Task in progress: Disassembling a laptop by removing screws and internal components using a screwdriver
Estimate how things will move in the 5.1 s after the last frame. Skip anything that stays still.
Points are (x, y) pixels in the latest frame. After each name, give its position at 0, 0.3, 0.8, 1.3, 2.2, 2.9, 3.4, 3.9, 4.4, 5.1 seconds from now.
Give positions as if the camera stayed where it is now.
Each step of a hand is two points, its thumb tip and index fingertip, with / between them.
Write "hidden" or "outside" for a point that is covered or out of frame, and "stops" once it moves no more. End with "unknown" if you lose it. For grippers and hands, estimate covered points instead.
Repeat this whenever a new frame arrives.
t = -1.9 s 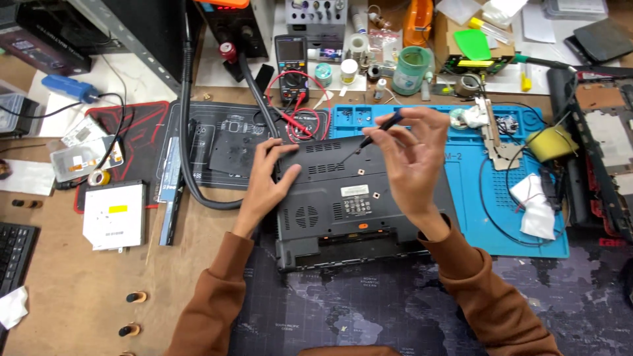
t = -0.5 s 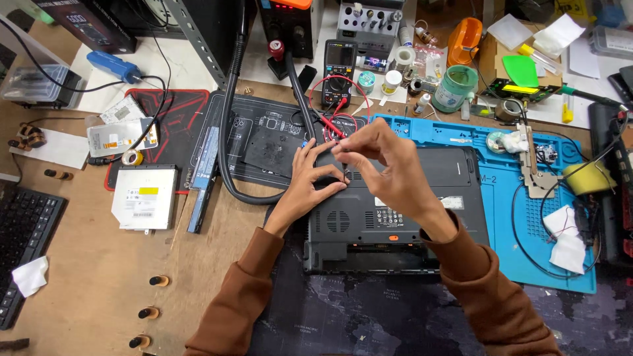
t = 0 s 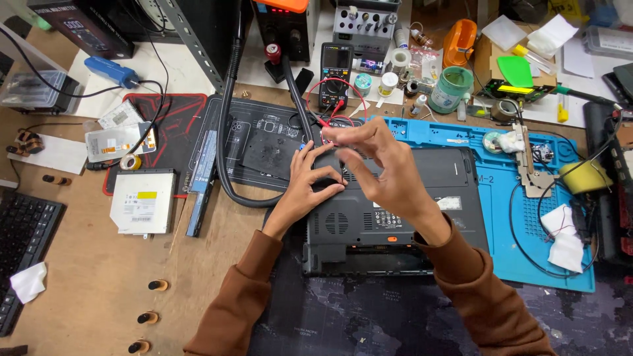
black and blue precision screwdriver: (342, 158) (344, 156) (347, 159) (346, 154) (347, 158) (349, 156) (378, 150) (388, 156) (458, 141) outside
tiny screw: hidden hidden hidden hidden hidden (345, 184) (350, 178) (346, 184) (372, 162) (442, 138)
left hand: (345, 188)/(344, 183) (344, 188)/(344, 182) (345, 189)/(345, 183) (345, 189)/(345, 182) (345, 188)/(344, 182) (345, 188)/(345, 182) (333, 172)/(342, 167) (338, 175)/(347, 167) (379, 170)/(386, 167) (460, 137)/(462, 139)
right hand: (336, 153)/(340, 142) (341, 149)/(340, 135) (345, 154)/(350, 143) (342, 157)/(352, 142) (344, 161)/(356, 152) (349, 157)/(353, 131) (383, 143)/(399, 112) (390, 150)/(410, 118) (458, 133)/(498, 105) outside

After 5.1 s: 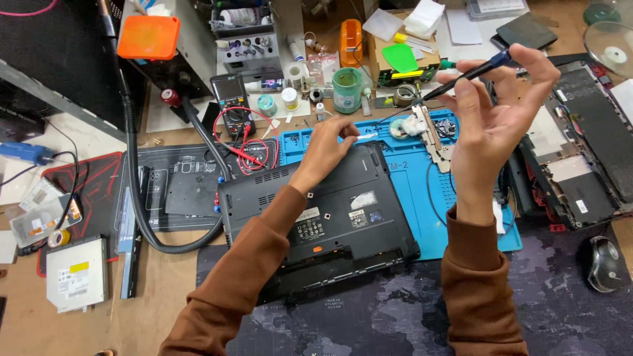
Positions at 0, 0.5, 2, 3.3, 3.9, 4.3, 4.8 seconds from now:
black and blue precision screwdriver: (450, 84) (467, 83) (409, 180) (400, 181) stops
black laptop cover panel with foil lining: (300, 181) (300, 181) (300, 181) (300, 182) (300, 181) (295, 171) (299, 159)
tiny screw: (357, 136) (373, 125) hidden hidden hidden hidden hidden
left hand: (356, 136)/(358, 138) (367, 127)/(372, 130) (311, 200)/(312, 186) (301, 212)/(297, 180) (299, 207)/(296, 175) (273, 181)/(293, 164) (276, 168)/(291, 157)
right hand: (464, 76)/(509, 56) (477, 74)/(522, 56) (397, 156)/(398, 136) (305, 204)/(307, 205) (302, 206)/(305, 206) (297, 183)/(295, 181) (318, 152)/(318, 145)

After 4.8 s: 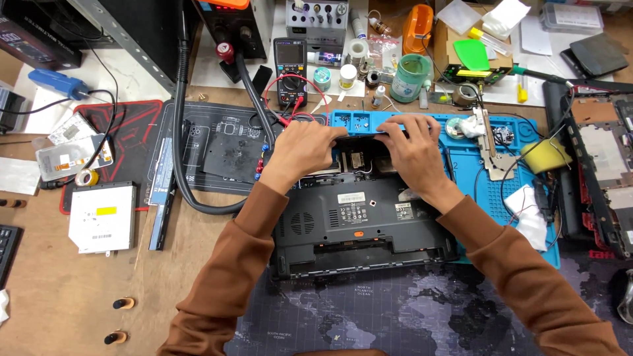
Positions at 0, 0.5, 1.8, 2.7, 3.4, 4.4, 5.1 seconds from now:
black laptop cover panel with foil lining: (356, 138) (361, 133) (353, 107) (234, 147) (213, 144) (219, 143) (219, 143)
left hand: (330, 144)/(346, 134) (334, 144)/(329, 136) (313, 139)/(320, 122) (218, 177)/(208, 180) (219, 189)/(210, 198) (292, 165)/(276, 174) (378, 150)/(372, 150)
right hand: (379, 134)/(381, 127) (382, 128)/(395, 114) (405, 117)/(439, 96) (246, 151)/(249, 137) (232, 159)/(239, 137) (329, 157)/(325, 157) (456, 175)/(460, 157)

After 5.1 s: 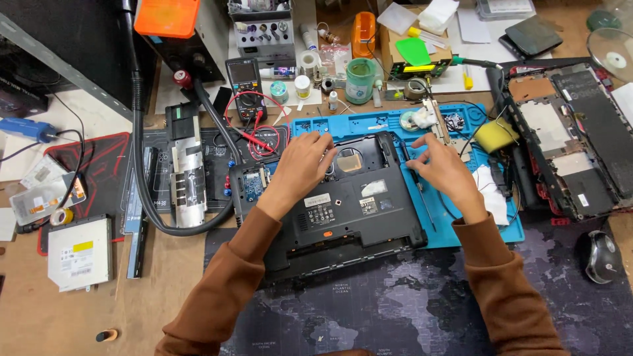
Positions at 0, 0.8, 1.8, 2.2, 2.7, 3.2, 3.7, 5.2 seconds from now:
black and blue precision screwdriver: (416, 180) (435, 119) (336, 118) (323, 120) (313, 115) (312, 118) (313, 120) (417, 95)
tiny screw: hidden hidden hidden (323, 154) (323, 154) (322, 154) (322, 154) (352, 127)
left hand: (334, 152)/(329, 152) (317, 159)/(319, 157) (312, 161)/(319, 157) (312, 161)/(319, 159) (314, 160)/(319, 158) (319, 161)/(319, 158) (318, 162)/(318, 157) (352, 128)/(352, 122)
right hand: (412, 165)/(415, 148) (435, 116)/(440, 94) (335, 120)/(351, 92) (317, 122)/(329, 96) (312, 108)/(316, 92) (299, 117)/(315, 101) (312, 110)/(313, 97) (445, 83)/(482, 71)

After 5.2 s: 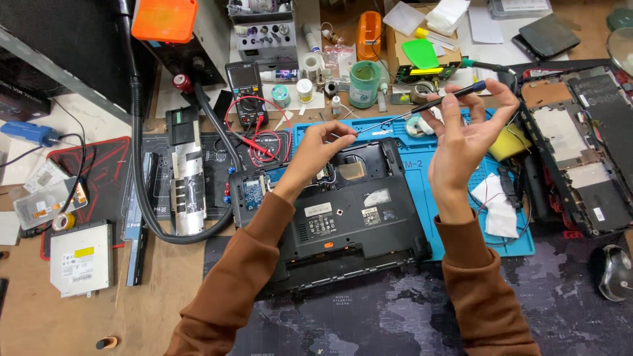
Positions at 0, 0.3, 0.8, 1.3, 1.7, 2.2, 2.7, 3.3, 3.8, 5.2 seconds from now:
black and blue precision screwdriver: (423, 107) (463, 95) (498, 85) (477, 115) (340, 166) (335, 165) (345, 159) (399, 126) (408, 116) (272, 120)
small wireless card with white label: (321, 173) (321, 173) (321, 173) (321, 173) (321, 173) (321, 171) (319, 172) (365, 137) (369, 133) hidden
left hand: (355, 139)/(356, 132) (361, 125)/(358, 131) (347, 125)/(353, 130) (337, 142)/(336, 134) (318, 184)/(316, 167) (323, 178)/(316, 165) (324, 180)/(319, 166) (367, 137)/(375, 111) (351, 136)/(364, 128) (287, 136)/(297, 127)
right hand: (454, 95)/(493, 84) (492, 87)/(531, 80) (524, 79)/(569, 77) (491, 87)/(524, 64) (338, 174)/(333, 156) (336, 171)/(333, 150) (340, 164)/(338, 152) (372, 132)/(372, 113) (388, 123)/(391, 118) (285, 100)/(293, 72)

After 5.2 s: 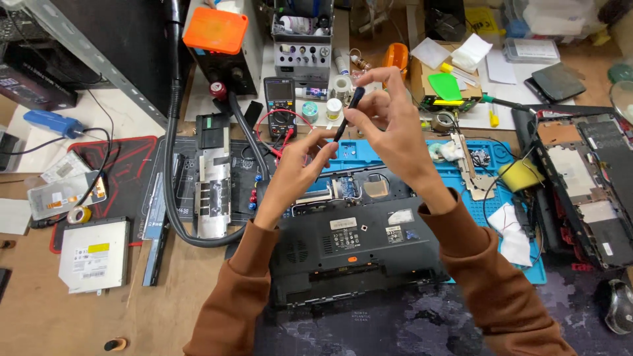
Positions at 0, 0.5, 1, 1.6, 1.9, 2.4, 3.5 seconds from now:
black and blue precision screwdriver: (340, 130) (264, 123) (235, 66) (261, 36) (280, 39) (288, 61) (280, 64)
left hand: (336, 146)/(343, 138) (277, 128)/(280, 119) (231, 60)/(228, 60) (245, 32)/(243, 31) (270, 39)/(272, 38) (291, 63)/(279, 55) (288, 244)/(265, 213)
right hand: (344, 113)/(357, 88) (427, 92)/(427, 89) (512, 263)/(493, 255) (475, 251)/(460, 237) (498, 251)/(484, 236) (449, 225)/(447, 222) (405, 237)/(425, 211)

